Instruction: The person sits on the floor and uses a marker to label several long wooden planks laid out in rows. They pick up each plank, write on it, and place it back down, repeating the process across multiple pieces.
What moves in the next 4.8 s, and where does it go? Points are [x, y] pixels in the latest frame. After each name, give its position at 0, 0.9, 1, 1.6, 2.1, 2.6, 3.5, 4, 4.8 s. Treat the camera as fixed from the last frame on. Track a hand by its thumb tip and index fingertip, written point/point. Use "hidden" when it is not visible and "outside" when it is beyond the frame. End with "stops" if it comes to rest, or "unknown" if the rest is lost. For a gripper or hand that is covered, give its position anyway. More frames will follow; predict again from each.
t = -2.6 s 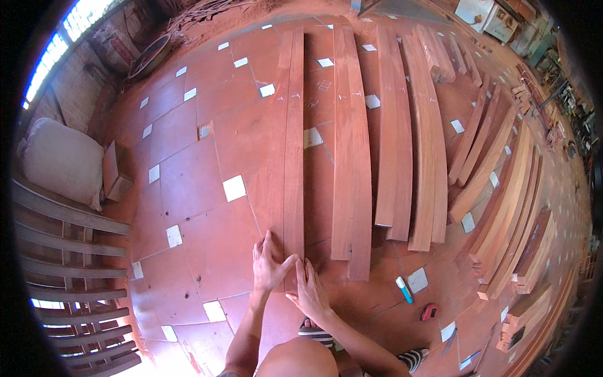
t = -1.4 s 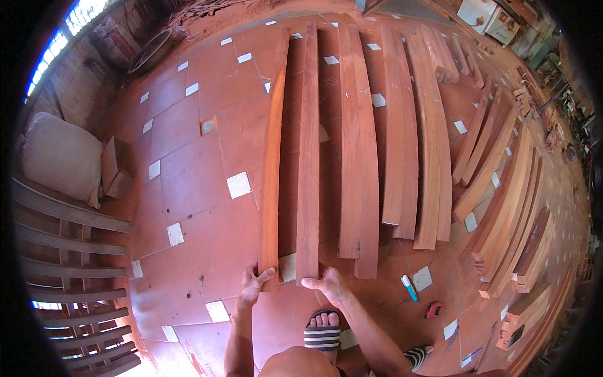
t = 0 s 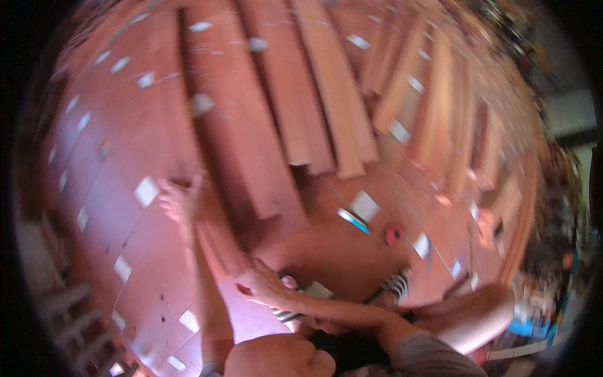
long reddish wooden plank: [166, 132] [161, 181] [161, 182] [157, 189] stops
long reddish wooden plank: [183, 130] [178, 176] [179, 176] [174, 183] [176, 188] stops
turquoise and white marker pen: [357, 223] [340, 206] [337, 205] [317, 209] [298, 215] [251, 177] [142, 147] stops
small white marker cap: [344, 214] [325, 208] [321, 206] [303, 225] [282, 237] [235, 232] [170, 215] stops
left hand: [199, 177]/[159, 181] [208, 247]/[164, 241] [207, 251]/[164, 245] [206, 262]/[163, 255] [227, 255]/[197, 244] [251, 232]/[262, 242] [193, 210]/[172, 219] stops
right hand: [247, 287]/[245, 267] [338, 212]/[337, 206] [334, 210]/[334, 203] [308, 216]/[313, 214] [287, 222]/[295, 225] [262, 141]/[257, 161] [147, 158]/[152, 152] stops

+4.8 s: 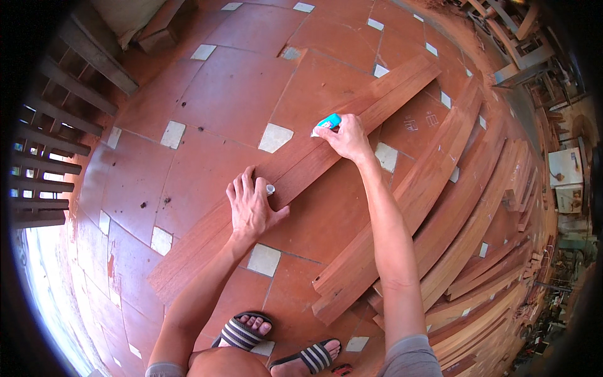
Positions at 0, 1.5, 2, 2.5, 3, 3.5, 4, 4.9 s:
long reddish wooden plank: [286, 158] [279, 154] [366, 154] [405, 256] [389, 306] [386, 298] [386, 299] [382, 295]
long reddish wooden plank: [299, 176] [297, 171] [385, 168] [423, 254] [406, 297] [405, 289] [405, 290] [399, 284]
turquoise and white marker pen: [328, 123] [259, 223] [387, 194] [432, 317] [428, 344] [423, 317] [422, 316] [423, 372]
small white marker cap: [269, 188] [174, 270] [275, 302] [408, 221] [403, 277] [405, 279] [406, 280] [402, 284]
left hand: [282, 208]/[262, 186] [187, 288]/[173, 266] [286, 324]/[272, 296] [383, 250]/[419, 222] [374, 287]/[405, 276] [376, 290]/[408, 278] stops
right hand: [314, 127]/[324, 129] [222, 209]/[267, 214] [331, 181]/[379, 191] [390, 335]/[419, 325] [405, 354]/[425, 346] [425, 310]/[417, 312] [424, 308]/[414, 313] outside/[425, 367]

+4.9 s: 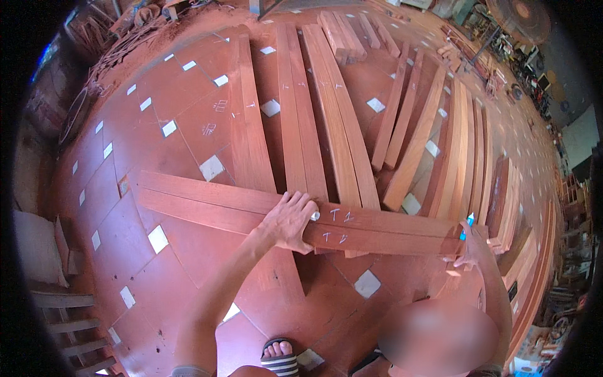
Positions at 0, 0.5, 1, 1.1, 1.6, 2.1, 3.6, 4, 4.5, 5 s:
long reddish wooden plank: [325, 237] [313, 228] [254, 179] [245, 172] [200, 174] [182, 194] [176, 196] stops
long reddish wooden plank: [331, 214] [321, 207] [270, 165] [262, 161] [219, 165] [196, 190] [192, 193] stops
reddish wooden plank with a dark knot hole: [241, 151] [241, 151] [241, 151] [241, 151] [241, 151] [241, 151] [229, 159] stops
long reddish wooden plank: [258, 151] [258, 151] [258, 151] [258, 151] [258, 151] [258, 151] [267, 166] [268, 170] [267, 164] [258, 164]
turquoise and white marker pen: [467, 227] [459, 234] [391, 259] [367, 259] [283, 247] [232, 276] [309, 288] [308, 289] [305, 289] [298, 287]
small white marker cap: [315, 216] [306, 205] [234, 165] [221, 206] [248, 304] [207, 326] [236, 274] [234, 277] [235, 277] [243, 277]
left hand: [307, 245]/[310, 211] [295, 233]/[304, 200] [241, 182]/[233, 158] [241, 218]/[222, 195] [264, 310]/[253, 298] [220, 326]/[212, 316] [258, 278]/[242, 274] [252, 278]/[241, 273] [254, 278]/[243, 275] [261, 280]/[242, 273]
right hand: [454, 266]/[463, 222] [449, 276]/[456, 236] [353, 294]/[382, 260] [329, 290]/[360, 257] [248, 279]/[276, 248] [198, 295]/[228, 272] [291, 298]/[298, 277] [291, 300]/[297, 277] [286, 299]/[297, 276] [276, 301]/[297, 277]

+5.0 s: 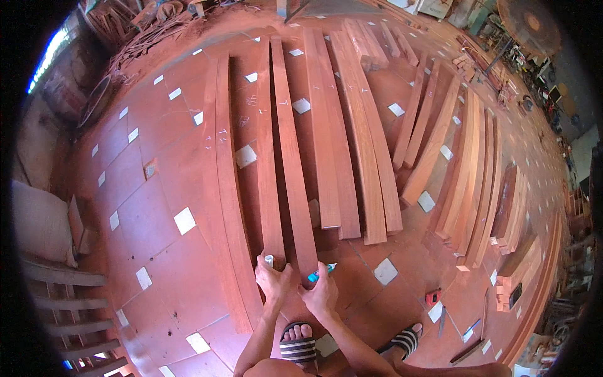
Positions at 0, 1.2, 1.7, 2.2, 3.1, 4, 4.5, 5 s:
long reddish wooden plank: [211, 177] [211, 186] [191, 190] [192, 185] stops
long reddish wooden plank: [227, 175] [229, 183] [208, 190] [207, 185] stops
reddish wooden plank with a dark knot hole: [267, 151] [266, 161] [266, 161] [266, 161] [255, 154] [254, 163] [249, 155] [250, 154]
long reddish wooden plank: [290, 156] [287, 168] [287, 167] [291, 158] [296, 158] [297, 169] [298, 161] [299, 160]
small white marker cap: [269, 260] [236, 258] [204, 265] [255, 254] [251, 259] [247, 260] [247, 260] [242, 266]
left hand: [286, 264]/[268, 256] [253, 264]/[228, 259] [222, 271]/[196, 262] [277, 258]/[256, 251] [269, 264]/[257, 258] [267, 264]/[256, 260] [261, 265]/[247, 260] [259, 266]/[238, 256]
right hand: [298, 285]/[321, 263] [292, 286]/[314, 262] [289, 288]/[315, 263] [302, 286]/[322, 263] [311, 288]/[322, 265] stops

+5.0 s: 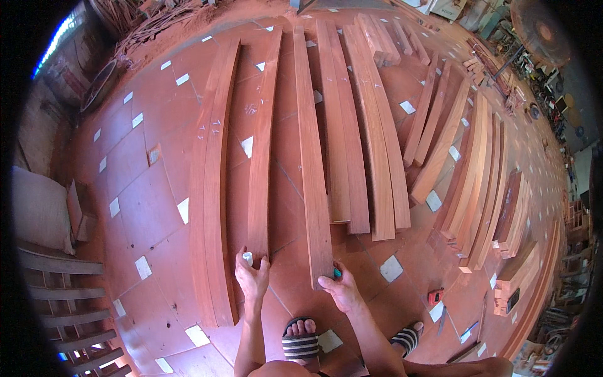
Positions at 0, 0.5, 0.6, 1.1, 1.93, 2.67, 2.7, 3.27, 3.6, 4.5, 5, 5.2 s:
reddish wooden plank with a dark knot hole: [261, 141] [263, 159] [263, 159] [263, 159] [263, 138] [267, 146] stops
long reddish wooden plank: [312, 151] [312, 167] [312, 169] [302, 169] [281, 143] [286, 151] stops
long reddish wooden plank: [334, 120] [334, 120] [334, 120] [334, 120] [334, 120] [334, 120] [334, 120] [334, 120] [335, 121] [321, 147] [311, 149] [320, 151]
long dark reddish wooden plank: [351, 125] [351, 125] [351, 125] [351, 125] [351, 125] [351, 125] [351, 125] [351, 125] [358, 128] [363, 148] stops
turquoise and white marker pen: [337, 273] [335, 272] [335, 273] [320, 274] [290, 273] [302, 284] [307, 284] [363, 223] [373, 229] [376, 267] stops
small white marker cap: [247, 257] [240, 262] [238, 266] [238, 268] [270, 194] [274, 209] [273, 210] [311, 208] [320, 203] [302, 258] [299, 260] [297, 261]
left hand: [264, 258]/[243, 247] [253, 259]/[240, 249] [251, 261]/[242, 253] [249, 264]/[244, 260] [290, 207]/[261, 196] [294, 220]/[266, 211] [294, 220]/[265, 211] [325, 213]/[310, 205] [337, 211]/[320, 206] [309, 252]/[315, 253] [295, 256]/[316, 253] [311, 257]/[311, 258]
right hand: [321, 279]/[324, 261] [317, 283]/[323, 259] [319, 284]/[323, 259] [299, 286]/[318, 260] [271, 283]/[291, 262] [278, 296]/[302, 273] [282, 295]/[306, 272] [343, 228]/[362, 215] [352, 230]/[370, 223] [362, 262]/[368, 254] [363, 266]/[369, 258] [358, 268]/[365, 260]

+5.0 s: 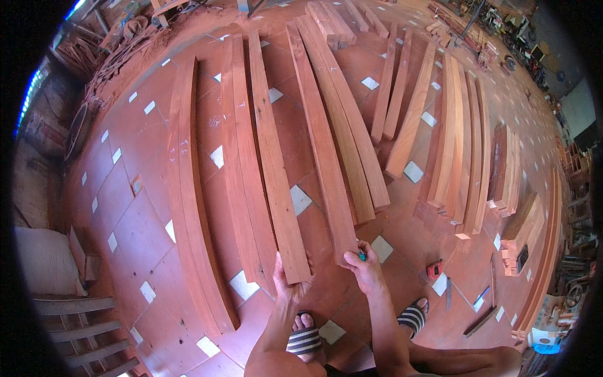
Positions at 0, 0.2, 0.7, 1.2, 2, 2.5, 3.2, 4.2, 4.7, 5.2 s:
long reddish wooden plank: [269, 149] [280, 148] [288, 144] [287, 146] [301, 145] [305, 145] [302, 143] [293, 146] [285, 148] [284, 149]
long dark reddish wooden plank: [321, 139] [322, 139] [321, 139] [302, 134] stops
turquoise and white marker pen: [362, 255] [361, 254] [361, 253] [354, 267] [347, 265] hidden hidden hidden [332, 268] [352, 262]
small white marker cap: [284, 257] [283, 258] [293, 257] [295, 259] [257, 250] [260, 253] [258, 251] [263, 251] [274, 253] [287, 253]
left hand: [278, 254]/[299, 247] [294, 253]/[296, 253] [317, 261]/[298, 257] [311, 258]/[294, 251] [268, 246]/[263, 239] [271, 247]/[265, 241] [270, 246]/[263, 241] [276, 247]/[270, 242] [289, 248]/[283, 245] [310, 253]/[294, 254]
right hand: [348, 253]/[354, 243] [343, 255]/[351, 245] [339, 257]/[353, 247] [333, 268]/[345, 259] [329, 265]/[341, 255] [350, 256]/[335, 250] [346, 257]/[331, 251] [329, 264]/[330, 256] [309, 268]/[324, 262] [326, 263]/[345, 253]

